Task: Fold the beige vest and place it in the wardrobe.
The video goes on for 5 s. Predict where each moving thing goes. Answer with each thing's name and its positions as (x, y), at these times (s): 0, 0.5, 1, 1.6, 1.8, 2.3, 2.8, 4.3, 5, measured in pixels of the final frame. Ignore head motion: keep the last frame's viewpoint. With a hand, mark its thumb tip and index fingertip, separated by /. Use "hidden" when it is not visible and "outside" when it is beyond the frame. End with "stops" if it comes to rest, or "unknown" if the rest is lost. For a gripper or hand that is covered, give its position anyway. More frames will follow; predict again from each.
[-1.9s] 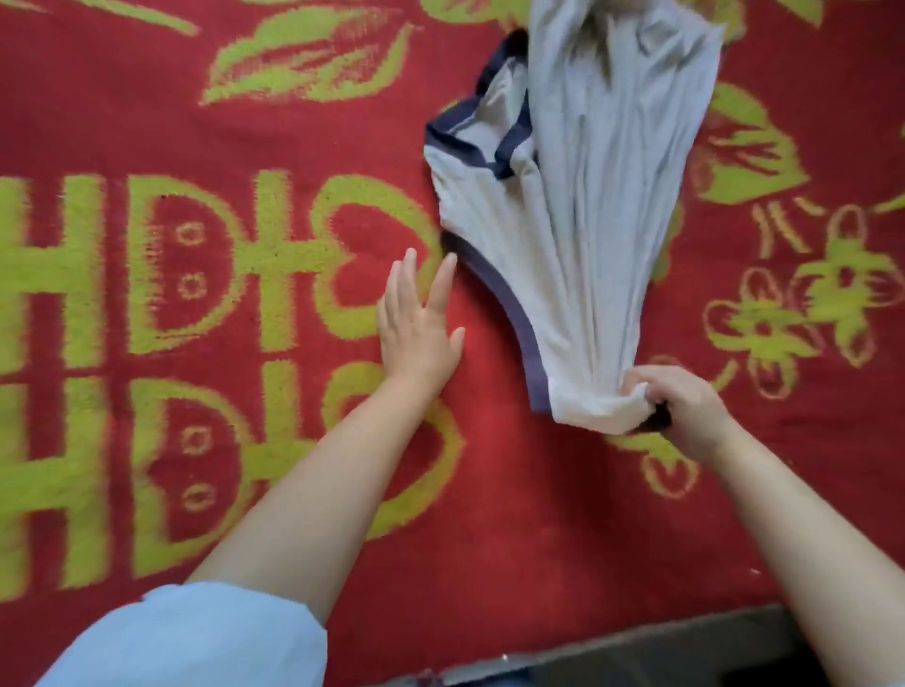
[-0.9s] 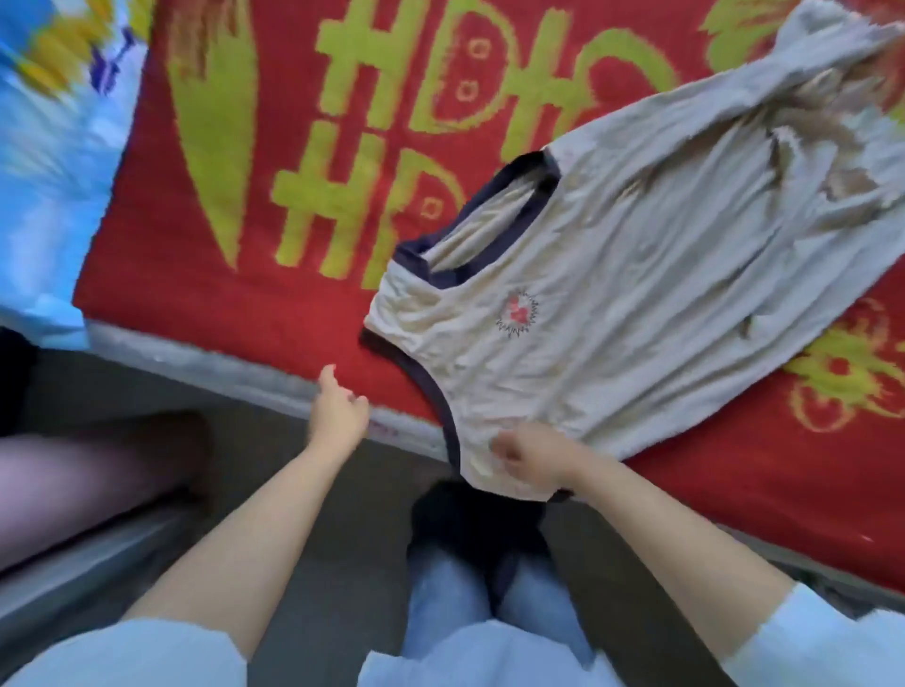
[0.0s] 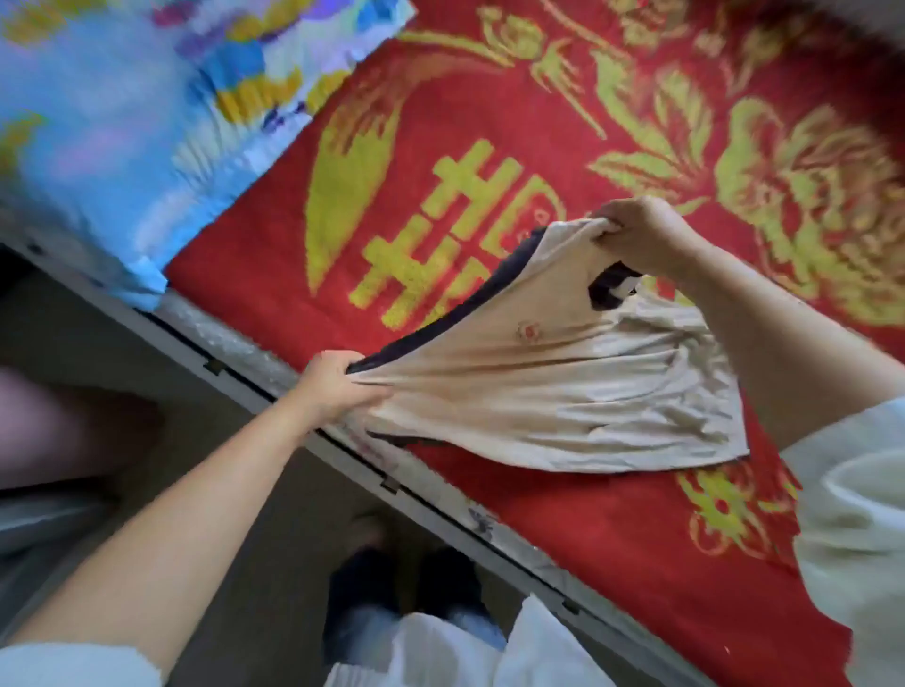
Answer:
beige vest with navy trim: (580, 368) hidden hidden hidden hidden hidden (635, 224) (526, 282) (477, 261)

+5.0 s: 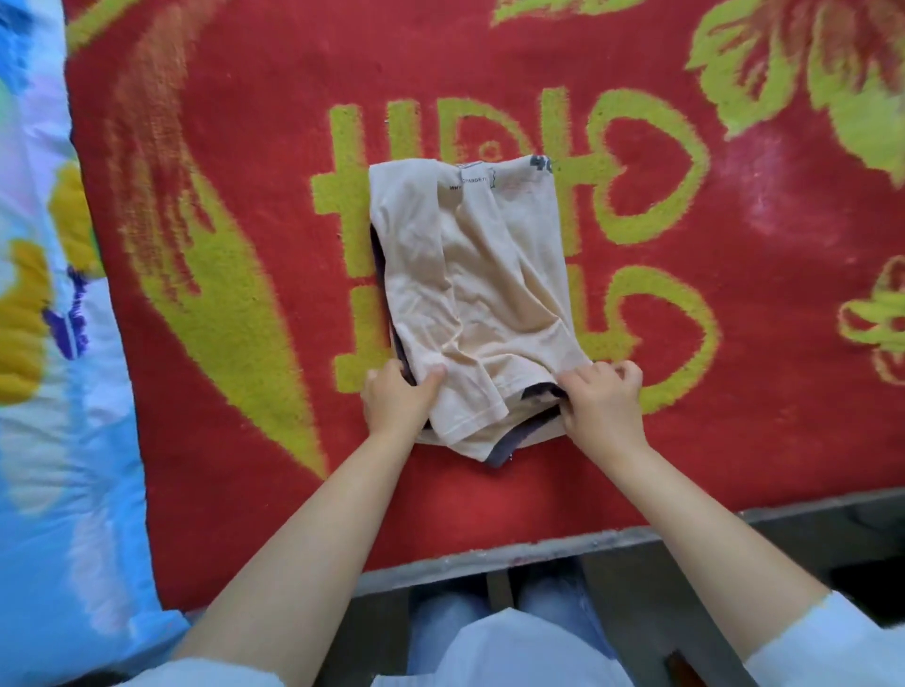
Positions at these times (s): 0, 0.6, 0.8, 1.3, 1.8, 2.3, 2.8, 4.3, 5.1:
beige vest with navy trim: (478, 312) (471, 315) (475, 306) (483, 290) (478, 307) (480, 216) (475, 202) hidden hidden
left hand: (432, 360)/(413, 383) (374, 203)/(344, 200) (396, 146)/(393, 171) (366, 137)/(349, 152) (394, 409)/(404, 408) (341, 163)/(373, 184) (355, 187)/(355, 219) unknown
right hand: (578, 406)/(565, 400) (556, 268)/(546, 253) (540, 183)/(527, 199) (567, 180)/(577, 161) (551, 426)/(548, 414) (595, 157)/(568, 182) (587, 184)/(584, 210) unknown

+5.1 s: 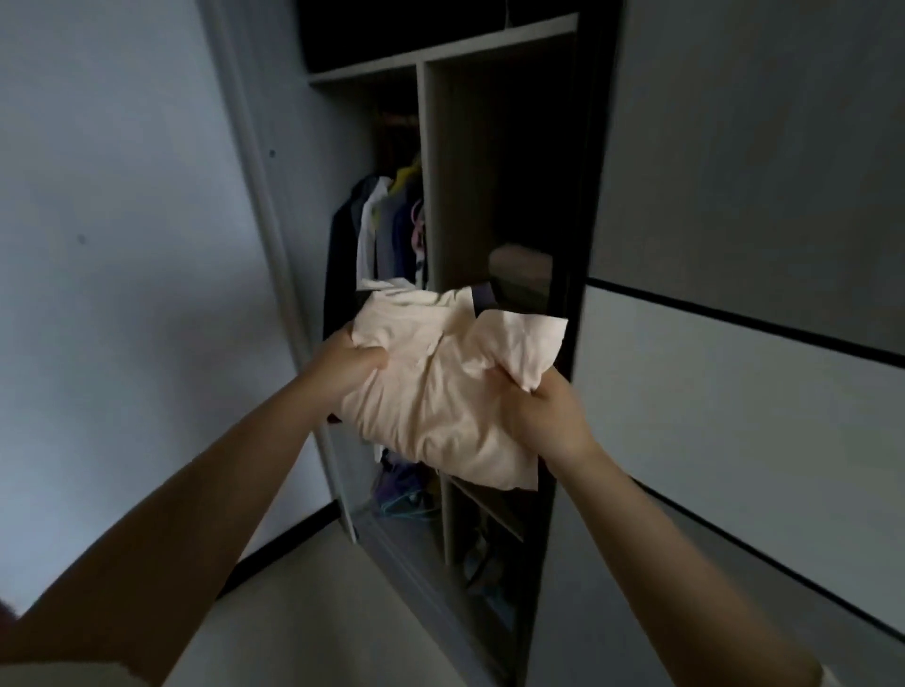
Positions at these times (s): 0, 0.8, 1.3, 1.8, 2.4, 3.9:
beige vest with navy trim: (445, 385) (591, 174) (686, 163) (669, 151) (527, 129) hidden
grey and white sliding wardrobe door: (742, 382) hidden hidden hidden outside (608, 193)
left hand: (400, 355)/(387, 326) (589, 139)/(585, 113) (683, 118)/(685, 102) (664, 131)/(673, 116) (531, 191)/(546, 195) (346, 100)/(342, 71)
right hand: (499, 366)/(492, 342) (589, 181)/(607, 182) (673, 163)/(681, 169) (635, 167)/(661, 177) (570, 244)/(605, 212) (391, 170)/(393, 136)

